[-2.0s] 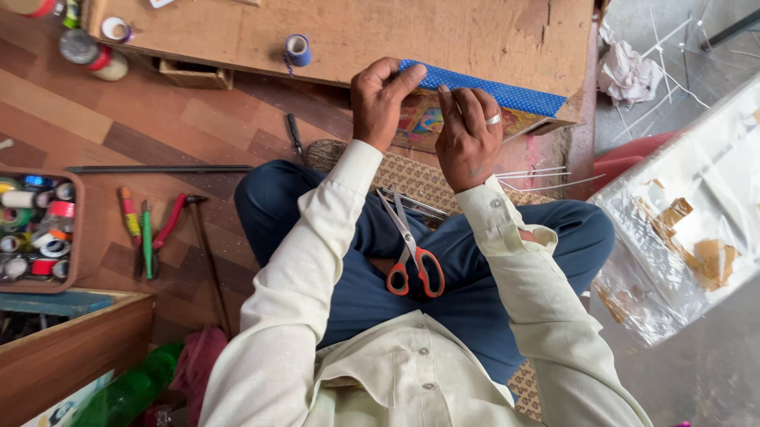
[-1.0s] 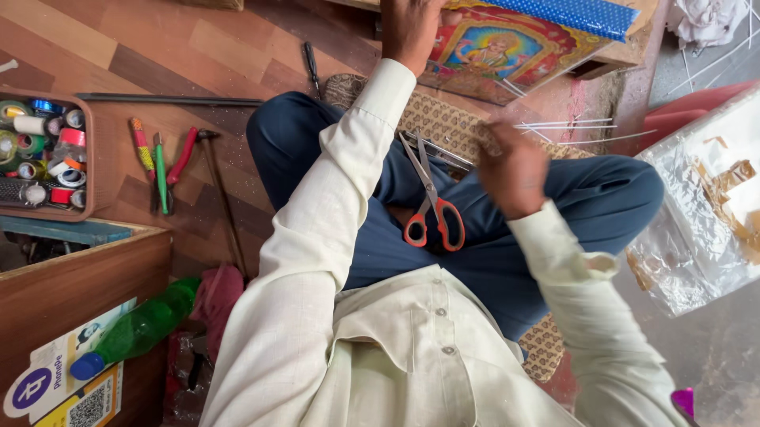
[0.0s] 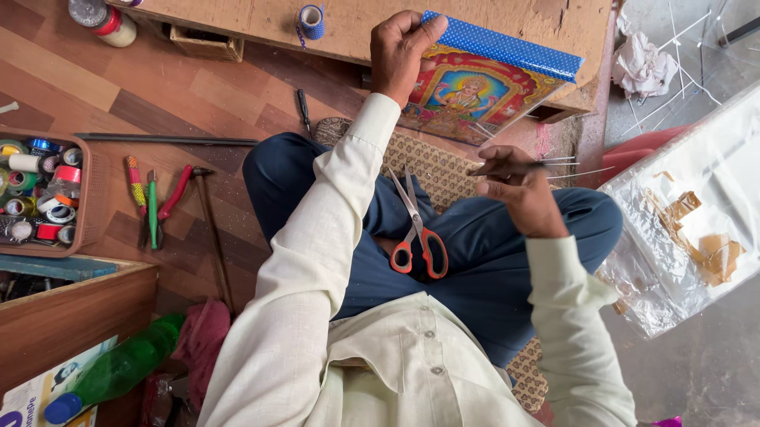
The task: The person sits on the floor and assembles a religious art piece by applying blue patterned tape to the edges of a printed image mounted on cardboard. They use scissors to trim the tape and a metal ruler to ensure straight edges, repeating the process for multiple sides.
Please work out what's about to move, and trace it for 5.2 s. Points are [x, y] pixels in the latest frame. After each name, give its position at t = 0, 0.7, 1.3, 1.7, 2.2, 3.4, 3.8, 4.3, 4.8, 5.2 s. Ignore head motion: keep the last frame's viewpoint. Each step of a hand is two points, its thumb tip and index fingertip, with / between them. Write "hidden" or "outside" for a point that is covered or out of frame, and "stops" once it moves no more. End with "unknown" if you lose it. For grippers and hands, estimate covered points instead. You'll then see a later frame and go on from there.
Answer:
black and silver stapler: [505, 171] [552, 126] [530, 121] [527, 116] [526, 117] [504, 110] [501, 110] [502, 109] [516, 89] [441, 193]
left hand: [441, 19]/[433, 39] [442, 22]/[438, 39] [441, 22]/[437, 39] [443, 21]/[439, 39] [444, 23]/[440, 41] [448, 20]/[443, 40] stops
right hand: [488, 176]/[490, 161] [545, 114]/[541, 99] [518, 110]/[531, 89] [515, 103]/[525, 88] [514, 104]/[519, 95] [501, 94]/[506, 89] [499, 96]/[506, 88] [498, 97]/[507, 86] [514, 72]/[523, 62] [449, 188]/[446, 183]

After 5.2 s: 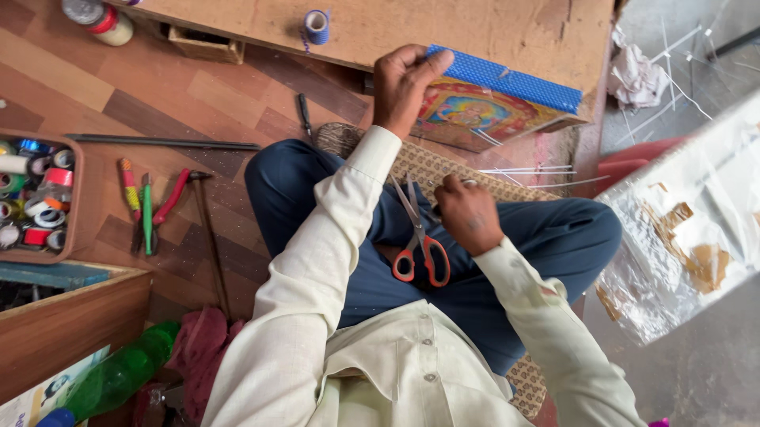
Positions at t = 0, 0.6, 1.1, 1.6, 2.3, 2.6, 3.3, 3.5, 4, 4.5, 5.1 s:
deity picture on cardboard with blue taped edges: [480, 111] [474, 108] [469, 112] [463, 107] [490, 117] [492, 124] [478, 114] [475, 119] [487, 120] [476, 116] [473, 116]
black and silver stapler: [435, 209] [429, 192] stops
left hand: [446, 54]/[442, 64] [443, 59]/[443, 68] [444, 62]/[431, 75] [445, 58]/[446, 64] [469, 89]/[479, 53] [532, 106]/[534, 50] [519, 80]/[501, 56] [516, 81]/[494, 56] [490, 93]/[491, 79] [475, 83]/[461, 86] [432, 71]/[440, 74]
right hand: [442, 204]/[439, 200] [471, 76]/[482, 79] [473, 70]/[482, 81] [466, 92]/[468, 82] [498, 105]/[533, 52] [548, 110]/[543, 108] [560, 86]/[548, 93] [532, 113]/[551, 96] [517, 105]/[519, 91] [521, 108]/[526, 97] [558, 123]/[549, 105]

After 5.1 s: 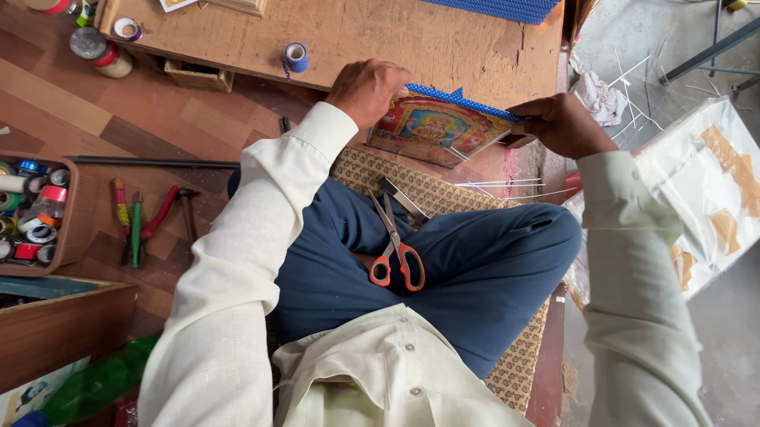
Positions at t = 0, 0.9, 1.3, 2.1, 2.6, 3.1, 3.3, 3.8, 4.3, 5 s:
deity picture on cardboard with blue taped edges: [437, 125] [446, 121] [466, 122] [450, 126] [437, 125] [427, 125] [426, 125] [441, 121] [448, 129] [484, 130]
left hand: [395, 84]/[403, 86] [447, 98]/[444, 87] [451, 97]/[455, 84] [435, 104]/[450, 79] [450, 92]/[446, 87] [443, 98]/[433, 99] [440, 103]/[434, 106] [451, 114]/[455, 98] [445, 121]/[437, 116] [409, 199]/[413, 168]
right hand: [515, 129]/[506, 114] [417, 152]/[433, 155] [409, 143]/[411, 147] [400, 155]/[408, 151] [458, 115]/[473, 100] [450, 118]/[459, 100] [447, 119]/[456, 102] [447, 114]/[452, 105] [529, 129]/[540, 117] [504, 190]/[496, 172]

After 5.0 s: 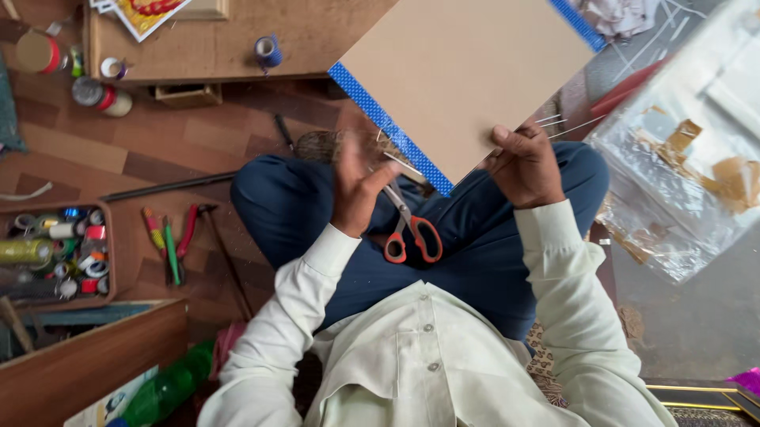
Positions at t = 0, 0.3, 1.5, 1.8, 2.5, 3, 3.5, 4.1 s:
deity picture on cardboard with blue taped edges: [465, 69] [406, 88] [365, 12] [395, 26] [400, 26] [413, 29] [436, 38] [443, 46]
orange-handled scissors: [405, 213] [405, 213] [460, 189] [476, 188] [466, 186] [469, 179] [479, 180] [482, 181]
left hand: [395, 162]/[392, 129] [415, 164]/[416, 154] [412, 116]/[421, 102] [435, 118]/[442, 110] [434, 122]/[443, 123] [442, 129]/[449, 124] [456, 143]/[462, 140] [452, 156]/[456, 162]
right hand: [500, 130]/[489, 113] [484, 120]/[471, 118] [464, 234]/[440, 201] [469, 231]/[449, 192] [445, 222]/[447, 189] [443, 212]/[450, 187] [448, 202]/[458, 184] [453, 187]/[460, 168]

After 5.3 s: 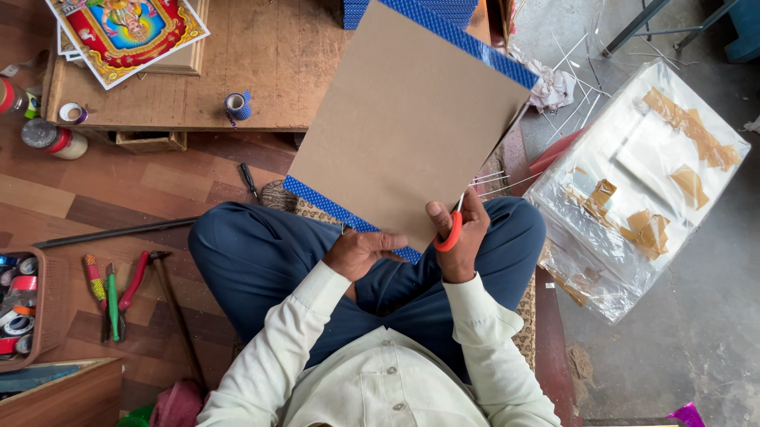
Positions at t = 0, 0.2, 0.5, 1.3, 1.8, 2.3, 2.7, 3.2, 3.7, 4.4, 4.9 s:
deity picture on cardboard with blue taped edges: [410, 128] [407, 134] [407, 143] [343, 143] [325, 128] [377, 110] [359, 96] [353, 96] stops
orange-handled scissors: [460, 204] [462, 203] [469, 198] [418, 250] [378, 261] stops
roll of blue polka-dot tape: [237, 106] [237, 106] [237, 106] [237, 106] [237, 106] [237, 106] [237, 106] [237, 106] [270, 101] [373, 186] [367, 175]
left hand: [394, 237]/[400, 231] [391, 247]/[395, 244] [388, 251]/[392, 246] [341, 234]/[341, 214] [337, 208]/[339, 191] [382, 179]/[364, 128] [323, 161]/[308, 144] [265, 128]/[237, 102] [275, 105]/[263, 98] [373, 197]/[371, 187] [376, 186]/[362, 182]
right hand: [430, 204]/[444, 182] [433, 203]/[446, 182] [438, 196]/[450, 188] [392, 260]/[425, 230] [387, 240]/[411, 194] [402, 160]/[399, 154] [380, 133]/[374, 136] [367, 161]/[364, 157] [407, 175]/[404, 170] [387, 186]/[386, 183] [387, 167]/[390, 169]

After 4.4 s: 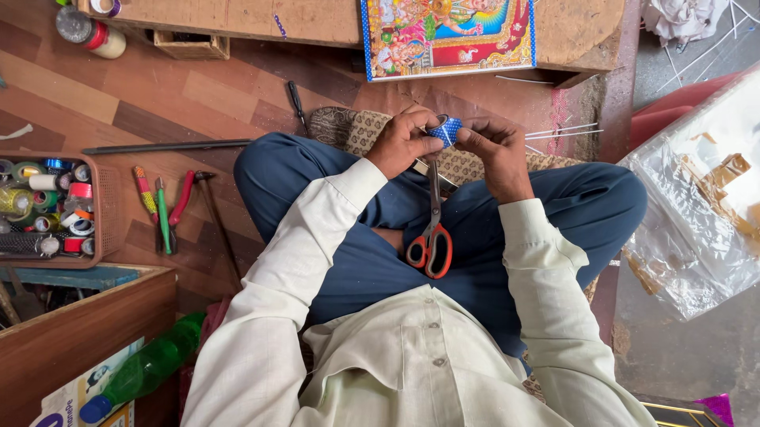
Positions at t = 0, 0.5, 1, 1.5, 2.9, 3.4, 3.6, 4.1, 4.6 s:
roll of blue polka-dot tape: [444, 130] [438, 116] [344, 95] [340, 88] [348, 88] [353, 103] [355, 107] [359, 104] [364, 100]
left hand: [441, 143]/[441, 131] [447, 131]/[430, 123] [374, 99]/[344, 100] [366, 88]/[358, 82] [372, 85]/[362, 82] [371, 83]/[368, 83] [372, 84]/[369, 84] [371, 83]/[371, 81] [377, 76]/[378, 78]
right hand: [462, 133]/[460, 128] [464, 108]/[467, 110] [539, 72]/[538, 82] [538, 71]/[537, 81] [540, 67]/[541, 79] [543, 70]/[548, 67] [517, 63]/[538, 44] [446, 114]/[481, 57] [462, 159]/[478, 135]

